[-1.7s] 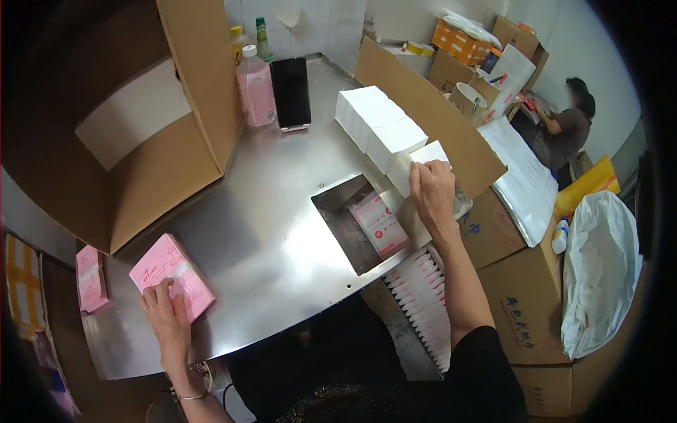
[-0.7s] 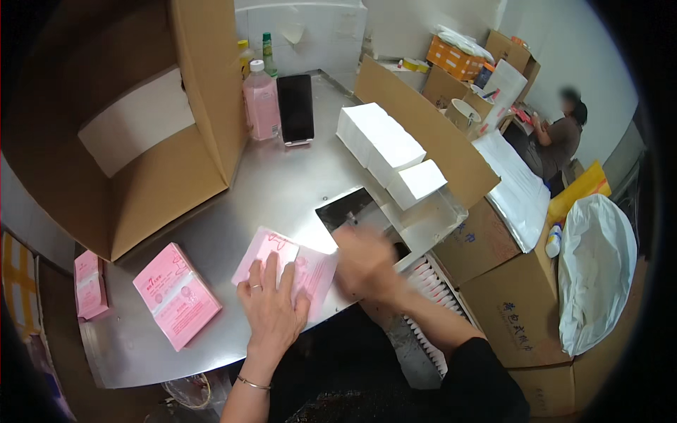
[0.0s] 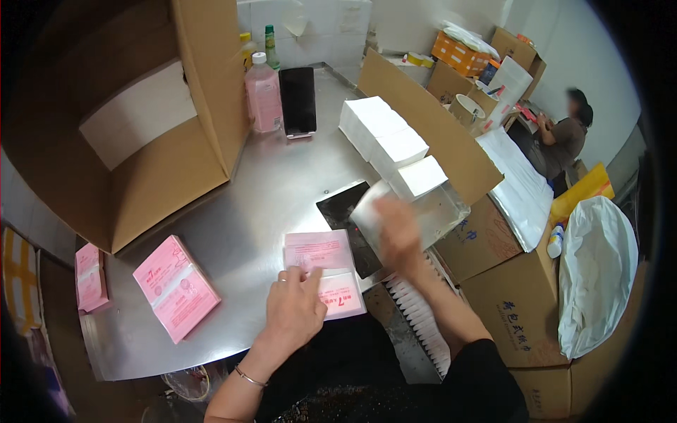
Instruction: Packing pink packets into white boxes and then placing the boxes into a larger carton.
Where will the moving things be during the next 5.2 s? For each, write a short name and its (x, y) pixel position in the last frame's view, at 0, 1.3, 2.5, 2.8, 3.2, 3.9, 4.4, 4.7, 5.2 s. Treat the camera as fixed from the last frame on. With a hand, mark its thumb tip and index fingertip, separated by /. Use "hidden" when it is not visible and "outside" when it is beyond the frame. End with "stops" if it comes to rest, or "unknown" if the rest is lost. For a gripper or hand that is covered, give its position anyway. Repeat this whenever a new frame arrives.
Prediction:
pink plastic wrapper: (323, 275) (395, 247) hidden hidden hidden hidden hidden hidden hidden
pink plastic wrapper: (177, 288) (300, 269) (299, 269) (292, 273) (314, 280) (318, 237) (384, 238) (384, 238) hidden
pink plastic wrapper: hidden (181, 288) (181, 288) (181, 288) (181, 288) (181, 288) (180, 281) (223, 271) (301, 256)
folded white tissues: hidden (430, 173) (300, 269) (294, 276) (325, 298) hidden hidden hidden hidden
folded white tissues: hidden hidden (425, 173) (425, 173) (327, 253) hidden hidden hidden hidden
folded white tissues: hidden hidden hidden hidden hidden (428, 178) (428, 178) (422, 181) (359, 219)
left hand: (319, 298)/(312, 270) (291, 293)/(296, 282) (321, 293)/(299, 275) (329, 293)/(302, 266) (336, 305)/(310, 278) (305, 303)/(297, 258) (176, 315)/(171, 303) (234, 306)/(234, 289) (318, 293)/(300, 254)
right hand: (376, 235)/(370, 217) (421, 184)/(422, 186) (412, 189)/(416, 177) (417, 184)/(418, 184) (348, 257)/(340, 237) (318, 245)/(316, 234) (413, 192)/(416, 186) (418, 191)/(419, 183) (308, 278)/(303, 265)

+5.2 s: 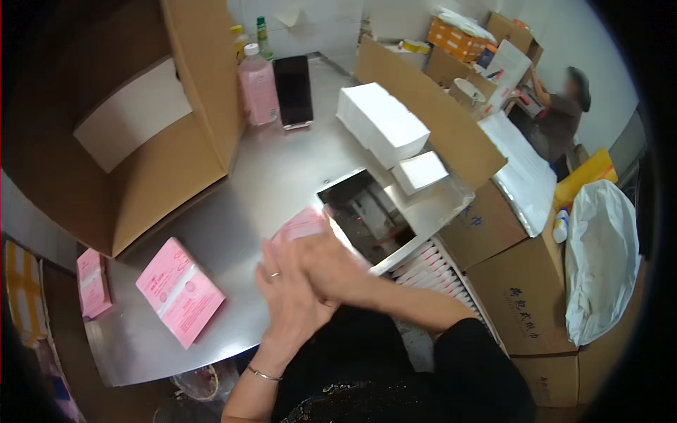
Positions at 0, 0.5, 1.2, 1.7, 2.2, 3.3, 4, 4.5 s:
pink plastic wrapper: (304, 249) (286, 258) (317, 248) (394, 234) (394, 234) hidden hidden hidden
pink plastic wrapper: (180, 291) (180, 291) (180, 291) (178, 287) (293, 262) (309, 261) (340, 223) (391, 234)
folded white tissues: (362, 208) (276, 261) hidden hidden hidden hidden hidden hidden
folded white tissues: hidden hidden (424, 173) (424, 173) (424, 172) (295, 260) hidden hidden
left hand: (322, 286)/(302, 246) (311, 280)/(284, 253) (323, 296)/(311, 249) (185, 320)/(178, 306) (295, 287)/(297, 276) (328, 281)/(302, 256) (307, 305)/(307, 265) (181, 312)/(177, 299)
right hand: (312, 271)/(305, 258) (414, 180)/(416, 178) (316, 250)/(310, 233) (409, 188)/(412, 182) (422, 183)/(420, 178) (413, 186)/(415, 183) (345, 220)/(345, 217) (411, 191)/(415, 188)

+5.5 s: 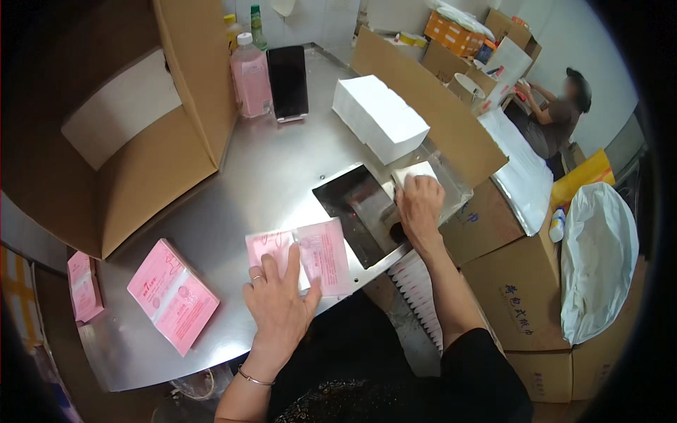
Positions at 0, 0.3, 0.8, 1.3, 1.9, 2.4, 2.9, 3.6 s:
pink plastic wrapper: (298, 259) (304, 257) (310, 258) (361, 218) (393, 234) hidden hidden hidden
pink plastic wrapper: (173, 295) (173, 295) (173, 295) (173, 295) (174, 282) (185, 266) (293, 254) (288, 255)
folded white tissues: hidden hidden (409, 189) (409, 189) (406, 128) (399, 128) (307, 271) (279, 263)
left hand: (313, 287)/(292, 258) (324, 285)/(294, 261) (319, 293)/(309, 249) (203, 304)/(183, 280) (183, 306)/(177, 299) (206, 297)/(204, 288) (311, 296)/(290, 257) (309, 280)/(290, 254)
right hand: (395, 192)/(400, 185) (406, 187)/(408, 187) (316, 272)/(307, 257) (381, 211)/(384, 200) (399, 133)/(399, 126) (390, 140)/(392, 137) (317, 288)/(303, 277) (391, 144)/(396, 143)

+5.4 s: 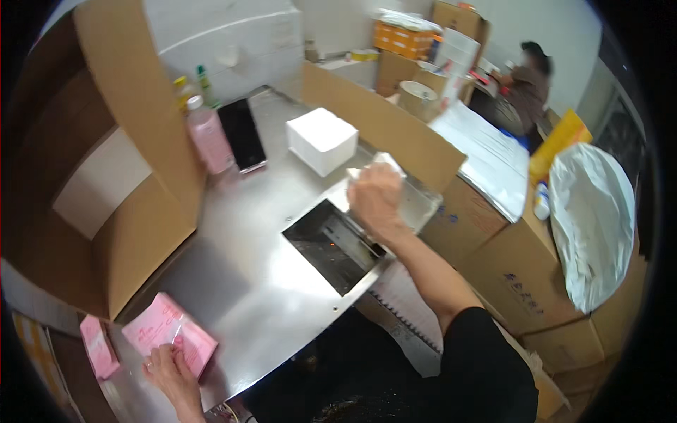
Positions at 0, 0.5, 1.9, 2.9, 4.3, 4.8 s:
pink plastic wrapper: (169, 336) (278, 304) (303, 296) (297, 294) hidden hidden
pink plastic wrapper: hidden (176, 343) (176, 343) (176, 343) (282, 289) (286, 295)
stack of white tissues: (374, 178) (355, 200) stops
folded white tissues: hidden (371, 173) (315, 316) hidden hidden hidden
left hand: (176, 355)/(175, 354) (292, 321)/(290, 314) (315, 316)/(296, 304) (303, 325)/(279, 289) (311, 325)/(278, 291) (309, 310)/(283, 288)
right hand: (347, 187)/(358, 180) (369, 187)/(370, 176) (371, 189)/(371, 179) (297, 301)/(285, 289) (295, 305)/(283, 289) (365, 192)/(369, 185)

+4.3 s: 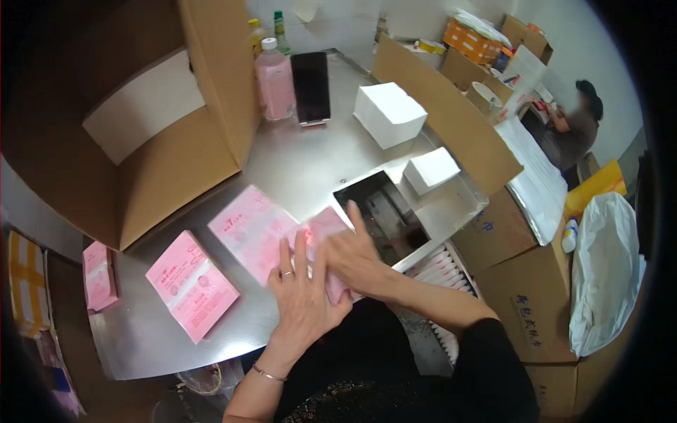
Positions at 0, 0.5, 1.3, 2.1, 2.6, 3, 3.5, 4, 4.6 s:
pink plastic wrapper: (323, 249) (324, 256) (326, 223) (399, 221) hidden hidden hidden hidden hidden
pink plastic wrapper: (254, 233) (254, 233) (254, 233) (310, 273) (322, 262) (326, 266) (348, 265) (356, 224) (398, 220)
pink plastic wrapper: (191, 286) (191, 286) (191, 286) (191, 286) (191, 286) (191, 286) (191, 286) (191, 286) (202, 277)
folded white tissues: hidden hidden (438, 169) (439, 167) (384, 213) (318, 264) (360, 290) hidden hidden
folded white tissues: hidden hidden hidden hidden (438, 173) (438, 173) (419, 183) hidden hidden
left hand: (341, 292)/(319, 250) (344, 276)/(324, 248) (331, 278)/(322, 235) (316, 304)/(328, 279) (330, 295)/(312, 256) (332, 288)/(318, 255) (342, 291)/(331, 267) (322, 299)/(323, 268) (200, 302)/(196, 290)
right hand: (330, 268)/(323, 249) (422, 177)/(426, 171) (326, 239)/(325, 229) (429, 182)/(431, 179) (328, 289)/(321, 274) (411, 192)/(416, 181) (417, 206)/(415, 186) (359, 221)/(355, 220) (426, 189)/(428, 184)

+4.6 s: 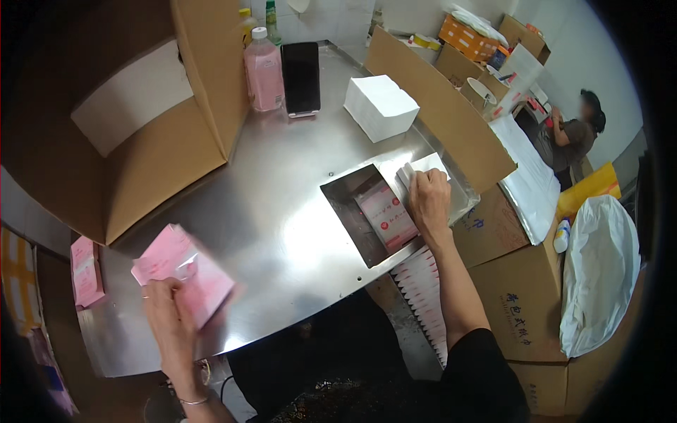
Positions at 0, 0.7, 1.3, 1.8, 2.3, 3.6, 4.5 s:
pink plastic wrapper: (185, 273) (299, 246) (321, 259) (327, 218) (388, 239) hidden hidden
pink plastic wrapper: hidden (178, 281) (178, 281) (178, 281) (179, 278) (302, 261) (320, 262)
folded white tissues: (423, 167) (299, 240) (335, 283) hidden hidden hidden hidden
folded white tissues: hidden hidden hidden (420, 178) (420, 181) (291, 262) (327, 289)
left hand: (184, 298)/(180, 286) (314, 275)/(298, 236) (325, 284)/(316, 258) (310, 292)/(302, 247) (179, 308)/(172, 292) (326, 282)/(298, 247) (317, 287)/(307, 262)
right hand: (414, 185)/(417, 180) (312, 261)/(307, 248) (417, 188)/(414, 172) (329, 220)/(329, 210) (408, 187)/(413, 185) (415, 174)/(415, 173) (391, 122)/(389, 110)

